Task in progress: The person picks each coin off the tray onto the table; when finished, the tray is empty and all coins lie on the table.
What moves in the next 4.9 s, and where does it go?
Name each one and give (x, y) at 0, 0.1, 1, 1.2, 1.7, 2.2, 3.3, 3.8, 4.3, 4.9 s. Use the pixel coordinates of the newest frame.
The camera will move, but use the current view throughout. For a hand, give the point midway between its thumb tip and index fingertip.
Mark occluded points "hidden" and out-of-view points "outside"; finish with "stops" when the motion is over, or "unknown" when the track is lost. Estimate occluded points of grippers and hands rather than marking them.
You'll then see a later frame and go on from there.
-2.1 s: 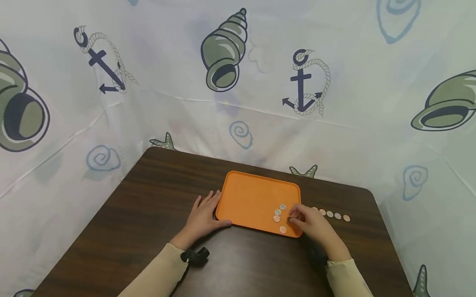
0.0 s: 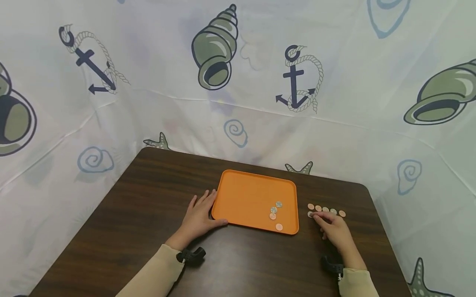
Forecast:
silver coin: (279, 204) (279, 204) (279, 204) (279, 204) (279, 204) (280, 204) (280, 203) (285, 202) (305, 203) (316, 208)
right hand: (305, 215) (305, 215) (302, 213) (296, 208) (279, 202) (272, 203) (274, 202) (280, 201) (299, 204) (311, 206)

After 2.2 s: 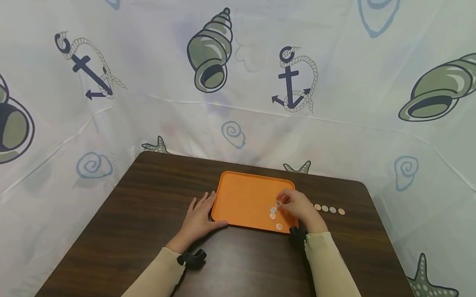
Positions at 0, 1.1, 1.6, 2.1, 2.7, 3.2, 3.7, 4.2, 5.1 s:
silver coin: (279, 204) (279, 202) (284, 201) (304, 202) (315, 206) (322, 208) (320, 213) (318, 214) (318, 216)
right hand: (271, 203) (273, 201) (279, 201) (298, 203) (310, 204) (317, 207) (314, 210) stops

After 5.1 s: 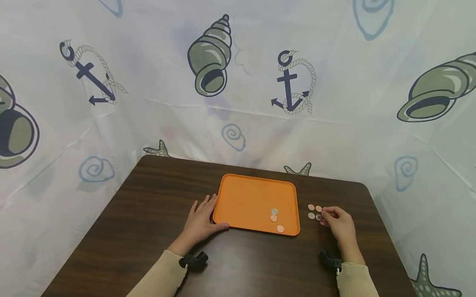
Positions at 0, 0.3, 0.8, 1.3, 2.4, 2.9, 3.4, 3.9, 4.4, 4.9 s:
copper coin: (274, 218) (274, 218) (274, 218) (273, 218) (286, 210) (314, 211) (341, 215) (337, 217) (330, 219) (329, 219)
right hand: (313, 211) (307, 207) (277, 211) (266, 219) (278, 211) (309, 210) (334, 215) (331, 217) (325, 219) (324, 219)

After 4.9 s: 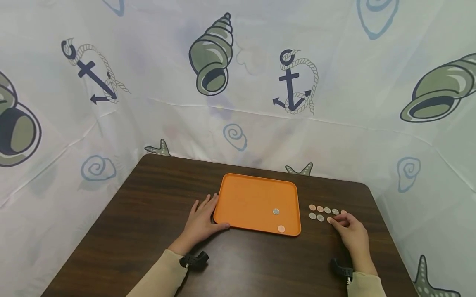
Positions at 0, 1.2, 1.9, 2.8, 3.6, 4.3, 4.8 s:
silver coin: (276, 211) (276, 211) (276, 211) (278, 210) (295, 204) (334, 212) (339, 220)
right hand: (326, 219) (321, 213) (269, 207) (270, 211) (289, 204) (329, 213) (335, 219)

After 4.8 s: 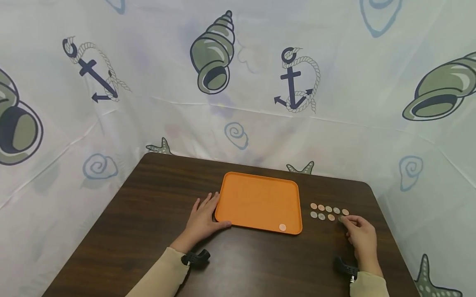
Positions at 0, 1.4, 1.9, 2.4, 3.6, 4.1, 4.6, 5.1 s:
copper coin: (283, 227) (283, 227) (283, 227) (283, 227) (282, 224) (288, 215) (330, 209) (354, 215)
right hand: (336, 218) (333, 219) (335, 218) (296, 211) (275, 225) (282, 216) (326, 208) (348, 214)

